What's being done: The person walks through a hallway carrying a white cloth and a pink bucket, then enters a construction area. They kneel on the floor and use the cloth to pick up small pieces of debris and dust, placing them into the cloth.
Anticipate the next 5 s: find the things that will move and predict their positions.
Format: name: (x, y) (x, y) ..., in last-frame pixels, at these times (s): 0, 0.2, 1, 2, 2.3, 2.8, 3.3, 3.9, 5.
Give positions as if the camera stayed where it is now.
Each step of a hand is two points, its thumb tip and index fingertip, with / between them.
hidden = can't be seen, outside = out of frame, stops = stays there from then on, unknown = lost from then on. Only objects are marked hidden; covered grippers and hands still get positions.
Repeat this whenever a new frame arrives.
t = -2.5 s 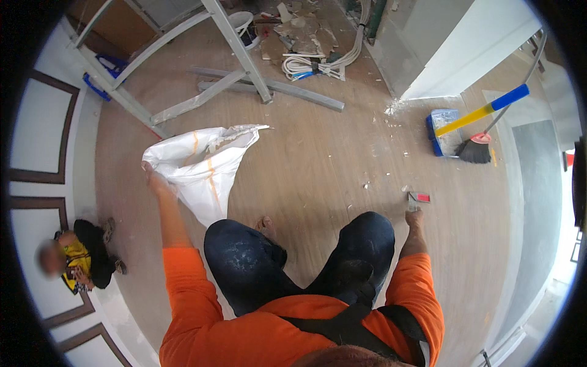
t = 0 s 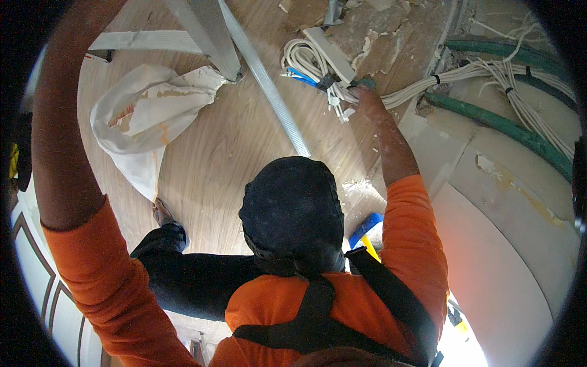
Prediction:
white woven sack: (147, 119) (147, 119) (147, 119) (147, 119) (147, 119) (147, 119) (147, 119) (147, 119) (158, 103)
coiled bundle of white and blue cables: (316, 73) (320, 73) outside (496, 27) (420, 66) (378, 149) (373, 187) (358, 178) (355, 157)
white rectangular drywall piece: (329, 53) (329, 53) (329, 53) (329, 53) (329, 53) (329, 53) (329, 53) (329, 53) (343, 62)
right hand: (352, 104)/(350, 91) (350, 106)/(353, 92) (425, 51)/(425, 37) (455, 95)/(458, 85) (418, 111)/(412, 90) (402, 151)/(394, 135) (387, 171)/(386, 167) (372, 160)/(373, 156) (342, 87)/(343, 88)

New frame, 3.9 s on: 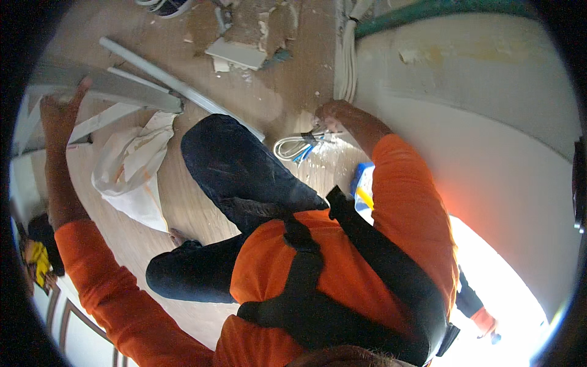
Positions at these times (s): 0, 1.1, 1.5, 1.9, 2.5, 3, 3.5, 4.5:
white woven sack: (133, 170) (130, 167) (128, 176) (125, 182) (129, 167) (131, 159) stops
coiled bundle of white and blue cables: (301, 145) (279, 131) (279, 131) (279, 131) (279, 131) (279, 131) (279, 131) hidden
white rectangular drywall piece: (237, 53) (248, 61) (222, 64) (126, 167) hidden hidden hidden hidden
short green pipe scrap: (277, 59) (277, 59) (277, 59) (277, 59) (277, 59) (265, 75) (278, 37) (271, 26)
left hand: (84, 89)/(59, 97) (110, 162)/(97, 180) (103, 172)/(113, 177) (99, 190)/(110, 185) (119, 183)/(112, 174) (117, 167)/(113, 160) (119, 170)/(117, 163) (123, 166)/(120, 166)
right hand: (329, 121)/(329, 117) (266, 75)/(270, 74) (267, 69)/(266, 61) (143, 162)/(138, 156) (178, 140)/(180, 134) (269, 86)/(274, 74) (275, 36)/(279, 38) (266, 25)/(283, 29)

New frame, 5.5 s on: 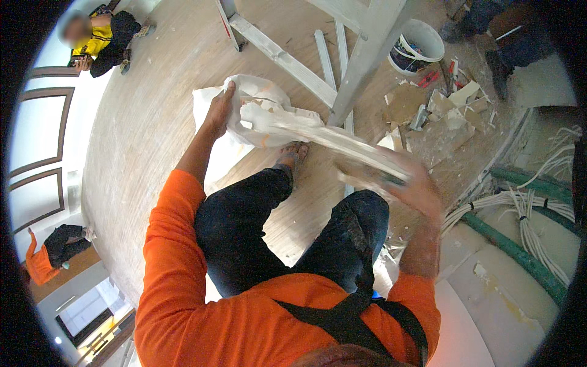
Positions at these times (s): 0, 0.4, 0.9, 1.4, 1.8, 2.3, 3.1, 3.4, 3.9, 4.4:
white woven sack: (240, 115) (237, 120) (238, 124) (254, 115) (269, 114) (252, 115) (258, 121) (267, 116) (263, 118) (262, 116)
long torn drywall strip: (330, 139) (243, 118) hidden hidden hidden hidden hidden hidden hidden hidden
short metal channel offcut: (418, 117) (418, 117) (418, 117) (418, 117) (421, 120) (406, 133) hidden hidden hidden hidden
dusty translucent plastic sheet: (442, 139) (442, 139) (442, 139) (442, 139) (442, 139) (442, 139) (442, 139) (442, 139) (445, 139) (457, 157)
left hand: (232, 82)/(242, 94) (226, 108)/(230, 110) (235, 136)/(229, 124) (234, 106)/(234, 99) (258, 106)/(259, 99) (241, 89)/(249, 100) (246, 98)/(247, 100) (250, 87)/(251, 91) (243, 95)/(245, 98) (259, 99)/(253, 96)
right hand: (382, 182)/(382, 148) (244, 137)/(250, 124) (230, 110)/(233, 102) (284, 165)/(282, 161) (416, 127)/(428, 133) (408, 149)/(412, 148) (356, 154)/(355, 152) (417, 165)/(408, 162) (432, 161)/(427, 158) (457, 201)/(453, 192)

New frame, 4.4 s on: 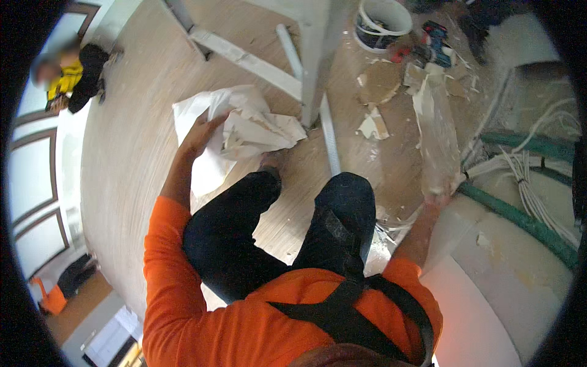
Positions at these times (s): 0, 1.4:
white woven sack: (234, 128) (216, 145)
dusty translucent plastic sheet: (437, 133) (233, 133)
left hand: (226, 114)/(222, 110) (227, 136)/(226, 125)
right hand: (447, 173)/(442, 164) (225, 142)/(231, 136)

